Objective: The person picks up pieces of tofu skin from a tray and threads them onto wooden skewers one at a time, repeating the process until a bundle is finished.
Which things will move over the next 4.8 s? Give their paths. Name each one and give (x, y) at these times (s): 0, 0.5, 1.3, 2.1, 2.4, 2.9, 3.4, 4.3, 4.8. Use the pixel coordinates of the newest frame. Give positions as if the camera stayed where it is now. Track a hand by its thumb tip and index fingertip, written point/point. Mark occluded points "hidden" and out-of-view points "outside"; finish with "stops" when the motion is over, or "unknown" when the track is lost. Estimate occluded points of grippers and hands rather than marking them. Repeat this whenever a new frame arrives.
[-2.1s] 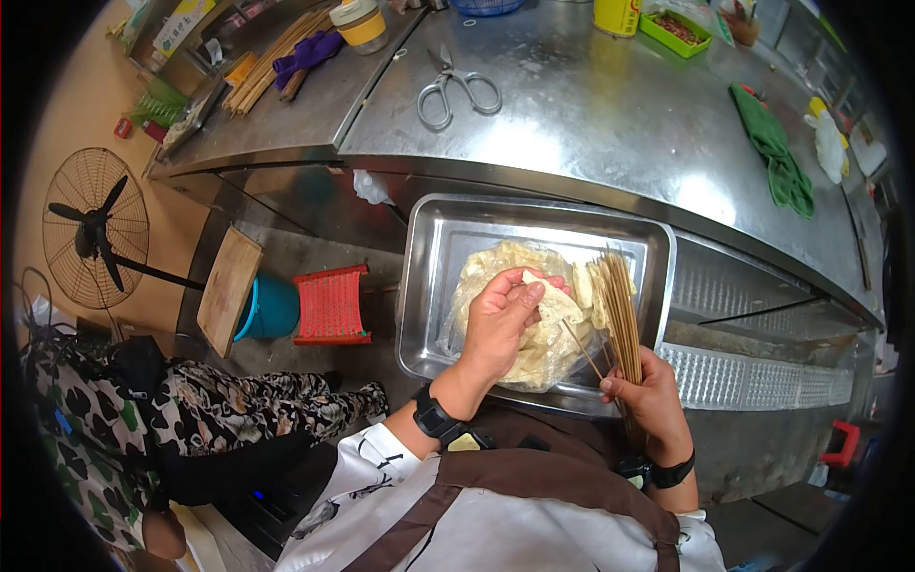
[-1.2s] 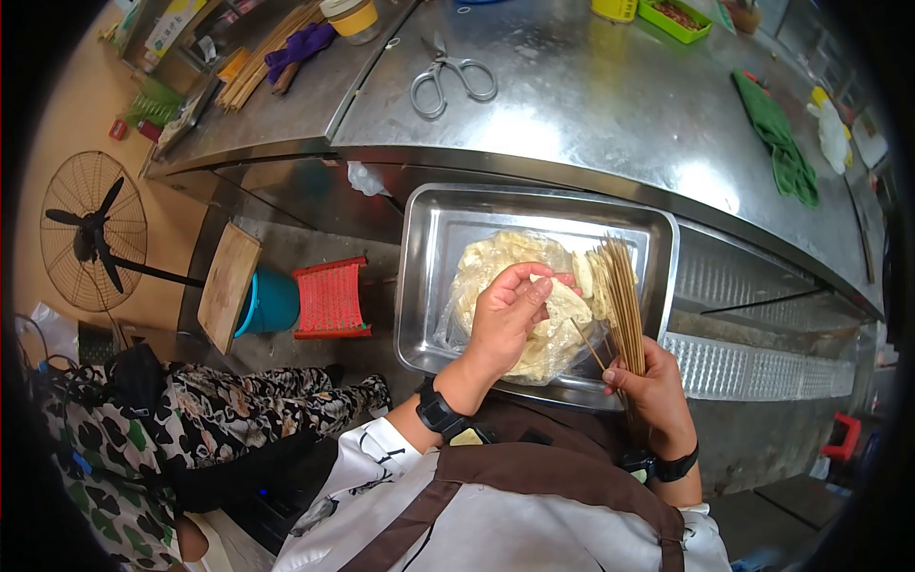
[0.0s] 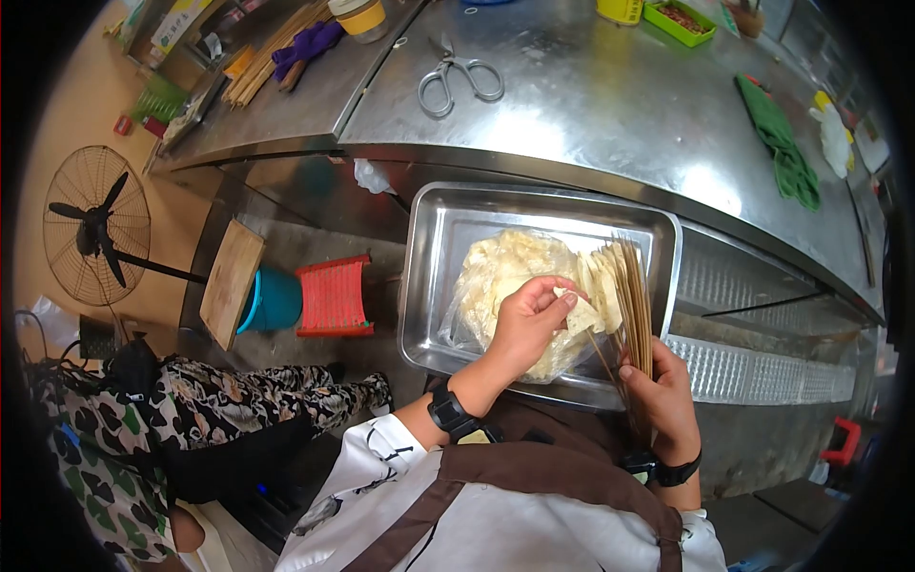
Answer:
bundle of wooden skewers: (636, 323) (630, 331) (630, 333) (630, 348) (627, 346) (624, 338) stops
pale tofu skin piece: hidden hidden (525, 292) (543, 302) (548, 300) (554, 298) (575, 315) (581, 329) (591, 345)
left hand: (571, 300)/(573, 285) (533, 322)/(529, 314) (526, 303)/(519, 296) (530, 300)/(534, 287) (541, 297)/(541, 284) (550, 295)/(552, 279) (572, 316)/(576, 295) (577, 318)/(586, 309) (590, 336)/(597, 326)
right hand: (624, 368)/(629, 361) (622, 380)/(617, 369) (617, 391)/(618, 373) (614, 402)/(619, 387) (612, 398)/(617, 383) (607, 388)/(611, 372) stops

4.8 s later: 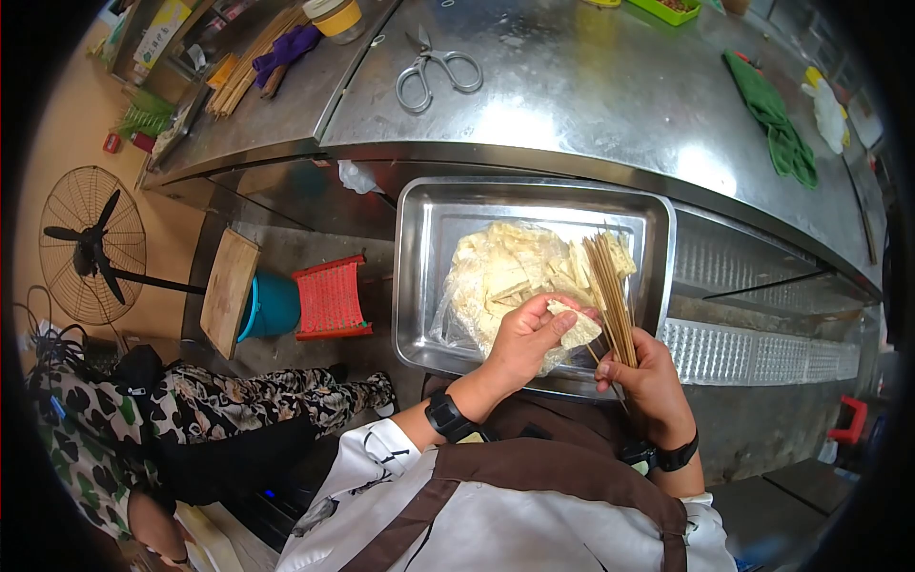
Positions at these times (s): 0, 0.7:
pale tofu skin piece: (575, 325) (559, 307)
left hand: (572, 314)/(580, 305) (548, 290)/(556, 282)

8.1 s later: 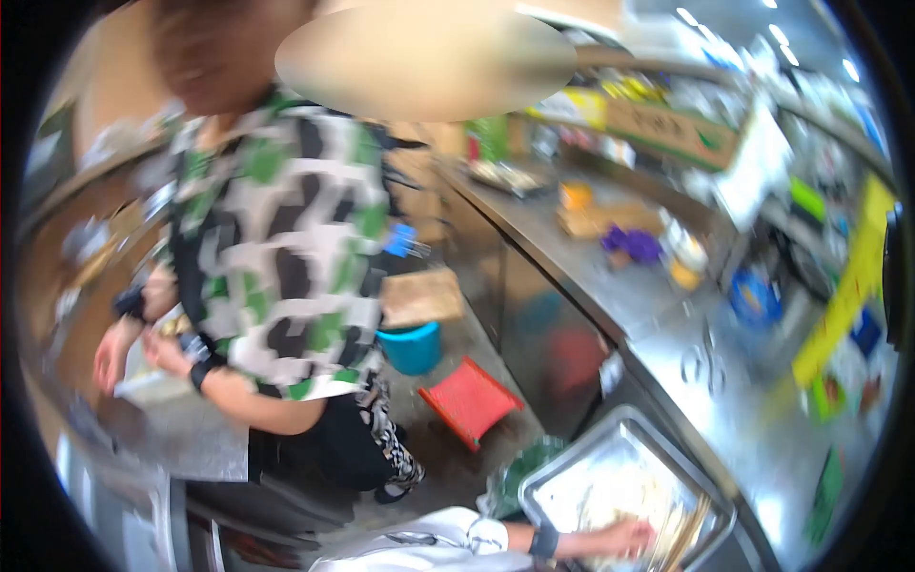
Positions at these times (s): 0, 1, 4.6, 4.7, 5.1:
bundle of wooden skewers: (683, 539) (679, 561) hidden (675, 543) (668, 558)
left hand: (654, 537)/(650, 540) (627, 550)/(630, 542) unknown

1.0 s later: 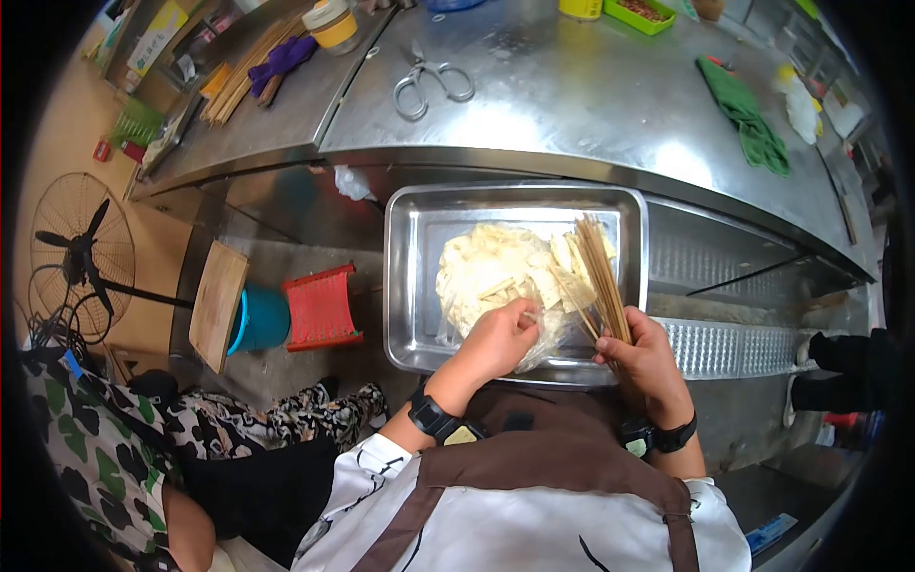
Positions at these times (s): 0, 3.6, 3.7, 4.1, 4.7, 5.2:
bundle of wooden skewers: (609, 297) hidden (575, 291) (589, 305) stops

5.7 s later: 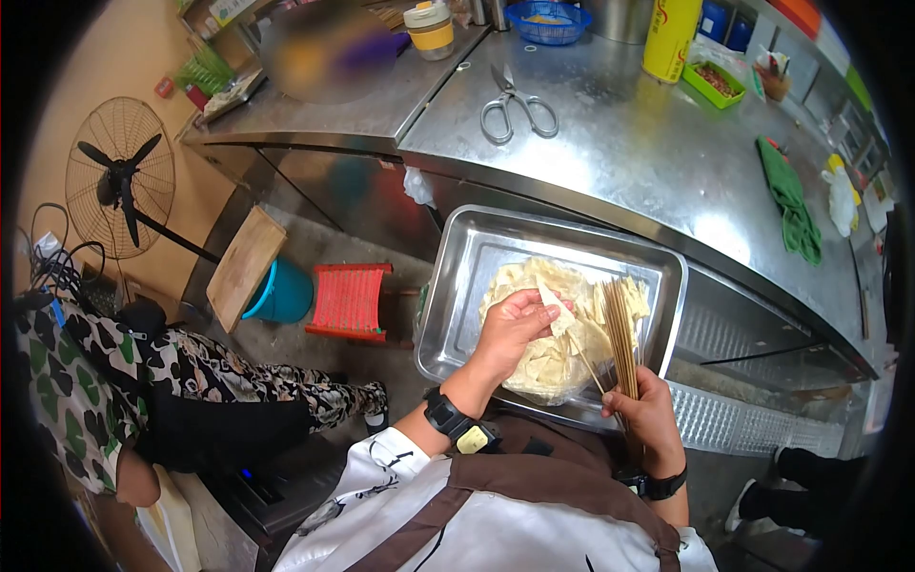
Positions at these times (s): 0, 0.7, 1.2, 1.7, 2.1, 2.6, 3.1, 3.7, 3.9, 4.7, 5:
pale tofu skin piece: (556, 312) (568, 327) (571, 331) (575, 340) (578, 346) (584, 352) (585, 355) (595, 342) hidden hidden hidden
left hand: (553, 308)/(559, 299) (555, 306)/(565, 297) (560, 311)/(571, 309) (569, 323)/(580, 325) (572, 329)/(584, 333) (577, 335)/(589, 339) (581, 339)/(593, 340) (590, 331)/(595, 326) (567, 320)/(568, 310) (516, 369)/(524, 342) (515, 352)/(520, 334)
right hand: (605, 396)/(614, 386) (608, 396)/(616, 386) (608, 396)/(614, 382) (609, 395)/(614, 382) (608, 396)/(615, 385) (609, 397)/(616, 385) (609, 395)/(615, 381) (620, 415)/(616, 406) (622, 404)/(618, 388) (612, 418)/(614, 394) (612, 412)/(613, 389)

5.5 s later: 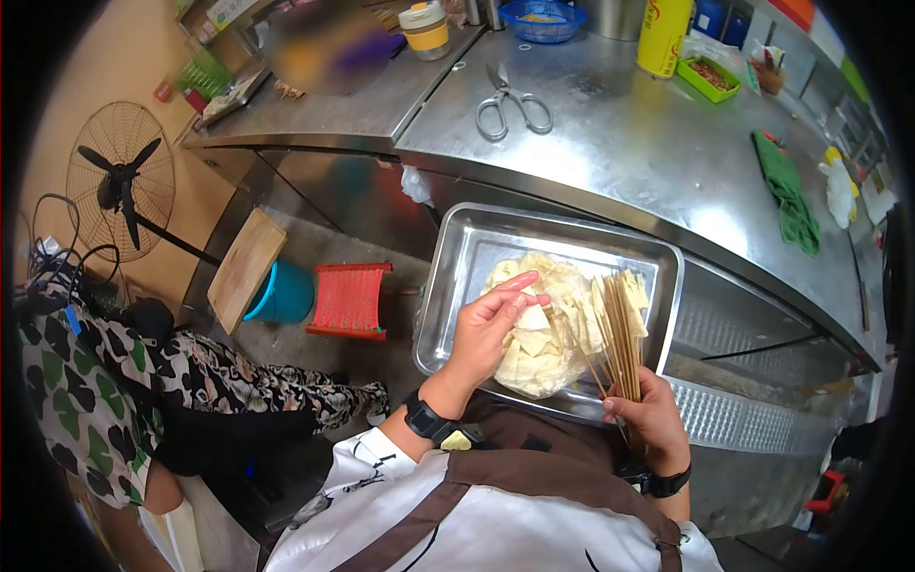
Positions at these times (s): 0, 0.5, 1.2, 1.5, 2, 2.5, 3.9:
pale tofu skin piece: (532, 313) (548, 304) (553, 310) (548, 305) (550, 304) (555, 307) (571, 328)
left hand: (524, 307)/(532, 286) (536, 293)/(540, 278) (544, 301)/(552, 289) (539, 295)/(547, 283) (540, 293)/(548, 280) (545, 300)/(556, 288) (559, 310)/(572, 305)

